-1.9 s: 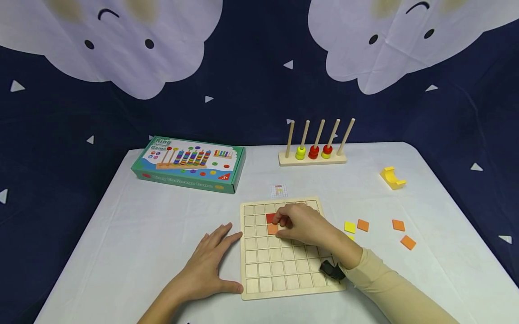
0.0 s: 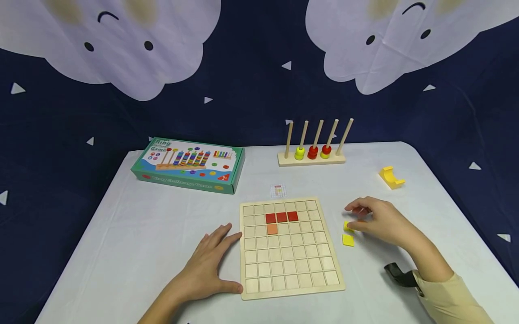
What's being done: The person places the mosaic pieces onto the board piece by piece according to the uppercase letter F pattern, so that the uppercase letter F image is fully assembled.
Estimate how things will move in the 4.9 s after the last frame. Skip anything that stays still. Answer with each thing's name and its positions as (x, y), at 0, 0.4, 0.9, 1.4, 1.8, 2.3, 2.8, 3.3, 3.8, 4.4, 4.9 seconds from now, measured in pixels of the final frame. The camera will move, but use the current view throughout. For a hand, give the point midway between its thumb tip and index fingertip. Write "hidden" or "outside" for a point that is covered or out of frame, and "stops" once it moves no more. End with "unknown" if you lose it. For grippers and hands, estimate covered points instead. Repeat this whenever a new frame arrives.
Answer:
orange square mosaic tile: (362, 224) (362, 224) (362, 224) (362, 225) (361, 224) (361, 222) (359, 219) (343, 214) (320, 219) (295, 228) (283, 237)
right hand: (347, 219) (359, 223) (365, 228) (366, 228) (366, 227) (365, 225) (361, 222) (347, 217) (323, 221) (299, 230) (287, 239)

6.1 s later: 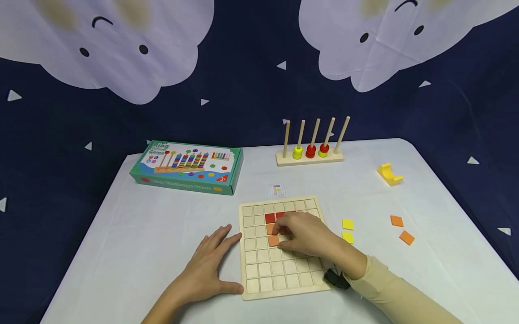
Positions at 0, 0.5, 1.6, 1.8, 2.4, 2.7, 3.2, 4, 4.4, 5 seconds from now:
right hand: (279, 242) (279, 243) (292, 234) (307, 227) (355, 212) (371, 213) (388, 216) (394, 220) (394, 220) (388, 218)

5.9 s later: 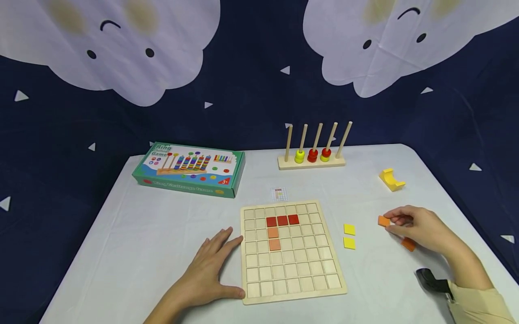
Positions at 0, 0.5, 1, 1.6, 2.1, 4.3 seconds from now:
orange square mosaic tile: (384, 221) (363, 216) (338, 224) (317, 233) (301, 241) (277, 257)
right hand: (387, 224) (365, 219) (342, 227) (321, 236) (305, 244) (280, 260)

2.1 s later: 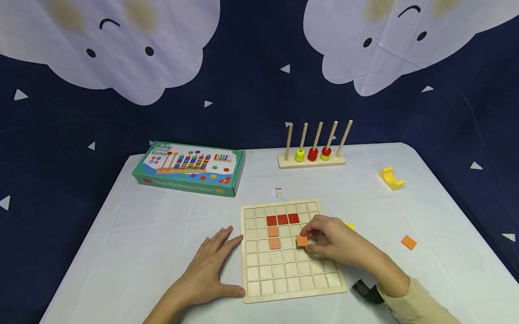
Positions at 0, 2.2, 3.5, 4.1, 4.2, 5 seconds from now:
orange square mosaic tile: (302, 240) (277, 257) stops
right hand: (306, 243) (280, 259) (281, 257) (289, 253) (293, 250) (345, 229)

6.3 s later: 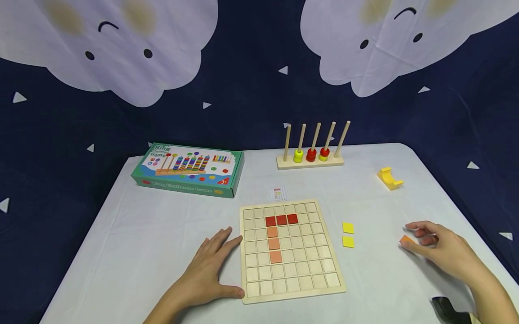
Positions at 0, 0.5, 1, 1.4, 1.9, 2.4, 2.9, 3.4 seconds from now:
orange square mosaic tile: (406, 241) (407, 241) (406, 239) (406, 239) (398, 234) (375, 224) (347, 222) (326, 229)
right hand: (406, 234) (410, 242) (410, 241) (411, 241) (402, 236) (379, 228) (351, 226) (331, 233)

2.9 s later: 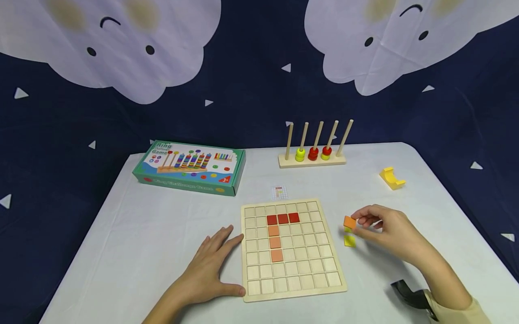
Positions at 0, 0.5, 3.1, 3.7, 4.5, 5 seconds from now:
orange square mosaic tile: (349, 222) (328, 230) (282, 270) stops
right hand: (353, 225) (332, 232) (286, 272) stops

